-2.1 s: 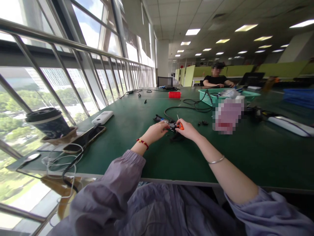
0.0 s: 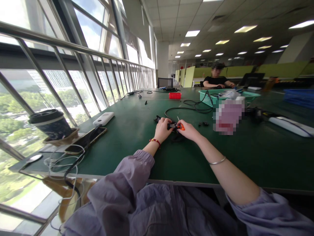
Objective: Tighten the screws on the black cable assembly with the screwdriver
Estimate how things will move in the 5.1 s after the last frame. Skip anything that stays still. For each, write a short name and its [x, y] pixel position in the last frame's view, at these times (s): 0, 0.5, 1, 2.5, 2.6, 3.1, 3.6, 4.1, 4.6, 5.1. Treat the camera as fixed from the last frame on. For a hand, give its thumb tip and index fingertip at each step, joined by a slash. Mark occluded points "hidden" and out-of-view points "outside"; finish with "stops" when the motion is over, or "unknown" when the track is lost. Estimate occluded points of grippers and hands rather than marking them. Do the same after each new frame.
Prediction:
orange-handled screwdriver: [181, 125] [191, 117] [192, 117] [189, 119] [190, 118] [190, 118] [190, 119] [189, 119] [187, 115] [188, 120]
right hand: [178, 129]/[177, 125] [191, 111]/[193, 116] [193, 110]/[195, 116] [188, 113]/[190, 117] [189, 112]/[191, 117] [189, 111]/[191, 117] [188, 112]/[189, 115] [185, 114]/[186, 114] [184, 116]/[187, 110] [185, 115]/[190, 107]

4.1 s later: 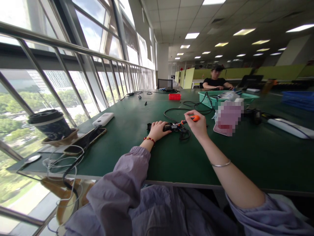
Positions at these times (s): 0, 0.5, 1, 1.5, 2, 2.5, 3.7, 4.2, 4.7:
right hand: [185, 115]/[186, 115] [184, 117]/[187, 111] [184, 117]/[189, 108] [183, 116]/[187, 111] [186, 114]/[187, 114] [185, 116]/[189, 109] [184, 116]/[189, 107] [184, 117]/[188, 111] [183, 116]/[186, 113]

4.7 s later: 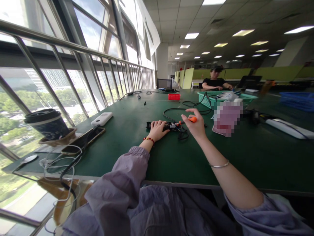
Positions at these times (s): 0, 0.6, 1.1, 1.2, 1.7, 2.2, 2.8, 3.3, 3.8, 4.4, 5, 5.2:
orange-handled screwdriver: [186, 121] [191, 121] [188, 118] [188, 118] [190, 121] [190, 121] [190, 119] [190, 121] [189, 120] [189, 121] [187, 122] [179, 126]
left hand: [169, 130]/[167, 123] [169, 130]/[167, 123] [169, 130]/[167, 124] [169, 130]/[167, 124] [169, 130]/[167, 124] [169, 130]/[167, 124] [169, 131]/[168, 124] [167, 128]/[167, 124] [167, 128]/[167, 124] [166, 126]/[167, 123] [165, 127]/[164, 122] [159, 128]/[156, 127]
right hand: [182, 116]/[185, 114] [191, 117]/[188, 121] [186, 118]/[188, 114] [185, 117]/[189, 113] [187, 115]/[190, 114] [188, 114]/[189, 114] [186, 115]/[192, 109] [188, 114]/[189, 115] [187, 115]/[188, 114] [186, 114]/[189, 113] [184, 117]/[182, 121] [175, 127]/[173, 128]

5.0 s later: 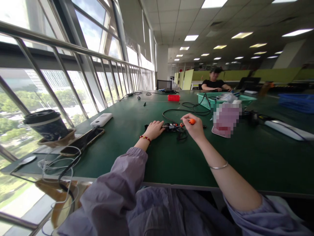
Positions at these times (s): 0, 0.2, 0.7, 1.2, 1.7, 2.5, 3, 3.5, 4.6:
orange-handled screwdriver: [186, 123] [179, 127] [173, 132] [173, 133] [177, 126] [185, 124] [184, 125] [184, 128] [181, 128]
black cable assembly: [163, 127] [158, 127] [115, 122] [111, 124] [111, 120] [168, 129] [168, 130] [168, 129] [167, 126]
left hand: [164, 129]/[163, 123] [159, 129]/[156, 128] [122, 124]/[116, 121] [110, 126]/[110, 121] [113, 121]/[112, 117] [154, 122]/[154, 120] [127, 126]/[131, 123] [135, 128]/[138, 129] [169, 127]/[172, 126]
right hand: [183, 119]/[182, 122] [174, 128]/[173, 129] [170, 136]/[168, 135] [169, 137]/[167, 135] [174, 131]/[172, 127] [182, 128]/[181, 124] [181, 131]/[180, 125] [181, 135]/[181, 127] [178, 131]/[177, 127]

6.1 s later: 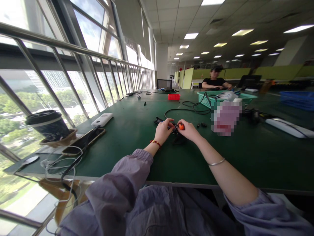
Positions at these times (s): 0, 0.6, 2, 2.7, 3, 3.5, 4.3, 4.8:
orange-handled screwdriver: [181, 127] [184, 122] [192, 120] [191, 118] [192, 120] [190, 118] [190, 120] [187, 119]
left hand: [173, 128]/[174, 122] [174, 129]/[177, 129] [171, 131]/[165, 126] [170, 131]/[165, 126] unknown
right hand: [178, 129]/[177, 126] [180, 123]/[181, 123] [193, 113]/[194, 119] [189, 116]/[192, 115] [190, 114]/[191, 115] [189, 115]/[190, 112] [188, 115]/[187, 114] [185, 118]/[187, 110]

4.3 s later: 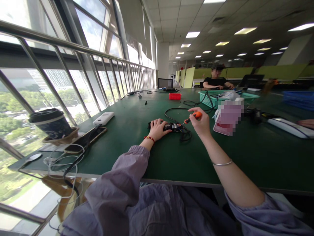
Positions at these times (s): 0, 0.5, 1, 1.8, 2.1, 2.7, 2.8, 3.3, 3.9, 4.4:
orange-handled screwdriver: [192, 119] [188, 118] [189, 119] [187, 114] [186, 117] [188, 120] [188, 120] [186, 116] [186, 121] [185, 118]
right hand: [189, 114]/[189, 113] [186, 117]/[188, 109] [184, 116]/[188, 110] [183, 117]/[189, 107] [184, 117]/[188, 108] [184, 115]/[186, 115] [184, 116]/[186, 113] [184, 118]/[187, 112] [185, 117]/[185, 121] [181, 119]/[184, 114]

